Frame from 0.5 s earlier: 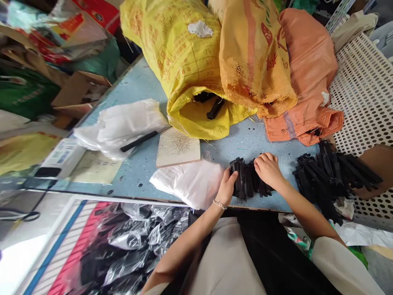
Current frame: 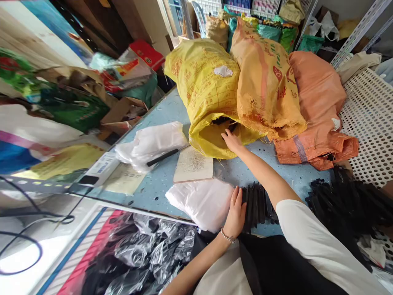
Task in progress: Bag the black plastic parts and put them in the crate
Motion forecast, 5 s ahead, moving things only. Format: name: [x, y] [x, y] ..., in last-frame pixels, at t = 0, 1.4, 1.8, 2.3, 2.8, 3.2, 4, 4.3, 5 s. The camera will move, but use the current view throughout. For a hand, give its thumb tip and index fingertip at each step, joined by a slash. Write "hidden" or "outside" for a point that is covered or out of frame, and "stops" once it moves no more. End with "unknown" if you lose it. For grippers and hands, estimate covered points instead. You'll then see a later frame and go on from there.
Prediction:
black plastic clamp part: [231, 129] [233, 203] [235, 206] [239, 224] [234, 210] [233, 212] [233, 227] [239, 241] [254, 218]
left hand: [244, 203]/[242, 190] [233, 198]/[239, 201] [234, 205]/[240, 208] [244, 201]/[242, 214] [235, 203]/[237, 204] [234, 204]/[237, 207] [236, 217]/[239, 226] [236, 254]/[237, 228] [218, 207]/[217, 208]
right hand: [228, 138]/[221, 134] [236, 231]/[243, 225] [235, 235]/[244, 237] [241, 239]/[245, 227] [238, 240]/[246, 238] [237, 229]/[242, 238] [246, 207]/[246, 202] [251, 250]/[247, 233] [264, 237]/[253, 231]

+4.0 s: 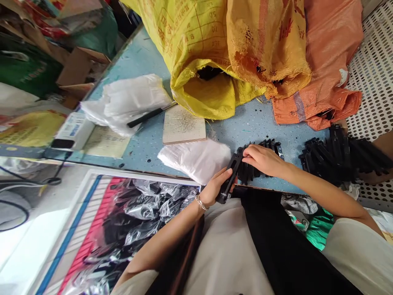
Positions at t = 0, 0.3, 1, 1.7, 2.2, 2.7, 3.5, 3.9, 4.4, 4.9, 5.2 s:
black plastic clamp part: [230, 175] [237, 188] [251, 168] [220, 176] [174, 235] hidden hidden hidden hidden hidden hidden
black plastic clamp part: [245, 170] [245, 170] [245, 170] [245, 170] [245, 170] [241, 168] [231, 184] [226, 177] [207, 176] hidden hidden
black plastic clamp part: [256, 153] [256, 153] [256, 153] [256, 153] [256, 153] [256, 153] [256, 153] [256, 153] [256, 153] [256, 153] [245, 165]
clear plastic bag: hidden hidden [207, 167] [216, 170] [177, 222] hidden hidden hidden hidden hidden hidden
left hand: [233, 168]/[235, 178] [233, 198]/[234, 179] [214, 165]/[213, 167] [214, 183]/[227, 170] [173, 223]/[185, 214] unknown
right hand: [242, 160]/[242, 157] [247, 196]/[244, 185] [259, 185]/[249, 182] [227, 186]/[225, 190] [226, 187]/[218, 182] [247, 153]/[236, 155] [237, 197]/[239, 199] [233, 190]/[230, 187] [221, 195]/[220, 194] [256, 172]/[262, 173] [257, 172]/[260, 174]

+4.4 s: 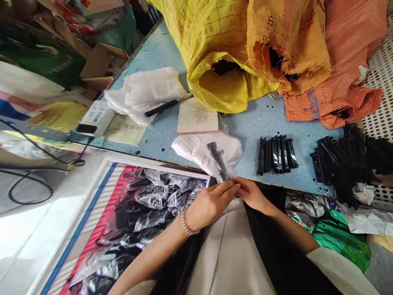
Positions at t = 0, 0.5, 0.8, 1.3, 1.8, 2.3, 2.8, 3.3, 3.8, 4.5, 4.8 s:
black plastic clamp part: [265, 155] [265, 155] [260, 156] [243, 173] [239, 171] [192, 210] hidden hidden hidden hidden hidden
black plastic clamp part: [278, 154] [278, 154] [278, 154] [278, 154] [278, 154] [278, 154] [263, 153] [265, 153] [242, 173] [221, 170] hidden
clear plastic bag: hidden hidden [216, 160] [219, 161] [223, 158] [181, 194] hidden hidden hidden hidden hidden
right hand: [233, 187]/[232, 186] [266, 167]/[272, 169] [267, 167]/[270, 170] [248, 189]/[247, 192] [244, 178]/[240, 186] [262, 172]/[259, 166] [267, 158]/[264, 150] [262, 161]/[269, 153] [247, 183]/[244, 181] [237, 187]/[233, 181] [290, 159]/[291, 153]

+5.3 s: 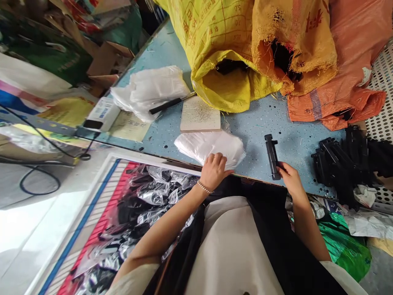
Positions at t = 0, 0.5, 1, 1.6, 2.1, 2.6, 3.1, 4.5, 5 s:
black plastic clamp part: [273, 157] [252, 174] [261, 171] [240, 174] [218, 161] hidden hidden hidden hidden
clear plastic bag: [218, 159] [223, 161] [226, 161] [223, 156] [218, 158] [204, 177] [194, 191] hidden hidden
left hand: [226, 166]/[223, 164] [224, 160]/[225, 162] [227, 159]/[226, 162] [222, 164]/[233, 154] [226, 192]/[233, 180] unknown
right hand: [276, 167]/[274, 164] [257, 188]/[258, 190] [262, 185]/[264, 188] [246, 180]/[239, 184] [238, 186]/[234, 179] [248, 170]/[247, 168] [260, 167]/[256, 167] [261, 124]/[256, 124] [260, 125]/[255, 126]

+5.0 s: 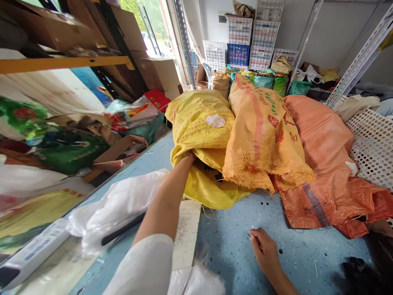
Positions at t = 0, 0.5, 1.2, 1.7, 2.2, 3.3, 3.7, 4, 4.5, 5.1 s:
black plastic clamp part: hidden hidden [249, 237] outside outside hidden outside outside outside outside
black plastic clamp part: hidden hidden hidden [256, 246] [256, 246] [256, 246] [256, 246] [256, 246] [251, 228] outside
right hand: [253, 238]/[247, 236] [245, 229]/[240, 227] [249, 247]/[248, 236] outside outside outside outside outside [256, 234]/[260, 225] outside/[278, 287]

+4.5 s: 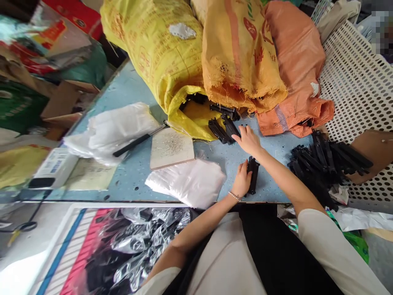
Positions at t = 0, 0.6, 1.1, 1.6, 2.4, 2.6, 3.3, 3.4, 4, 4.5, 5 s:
black plastic clamp part: [252, 175] [247, 167] stops
black plastic clamp part: [232, 129] [237, 160] [228, 161] [226, 162] [227, 159] [227, 163] [224, 160] [228, 170] [242, 183] stops
black plastic clamp part: [219, 131] [219, 131] [219, 131] [219, 131] [219, 131] [219, 131] [219, 131] [219, 131] [219, 135] [215, 155] [221, 164]
left hand: [251, 171]/[249, 163] [238, 153]/[241, 156] [228, 150]/[236, 156] [226, 148]/[234, 153] [225, 163]/[227, 151] [223, 151]/[231, 155] [231, 163]/[222, 152] [229, 160]/[228, 156] [219, 146]/[218, 143] [223, 153]/[223, 149] [229, 156]/[232, 156]
right hand: [236, 136]/[239, 133] [248, 152]/[247, 147] [234, 182]/[240, 178] [234, 185]/[238, 183] [237, 182]/[240, 194] [236, 190]/[239, 183] [233, 173]/[237, 183] [233, 160]/[236, 164] [227, 142]/[226, 139] [232, 152]/[231, 153] [231, 175]/[235, 176]

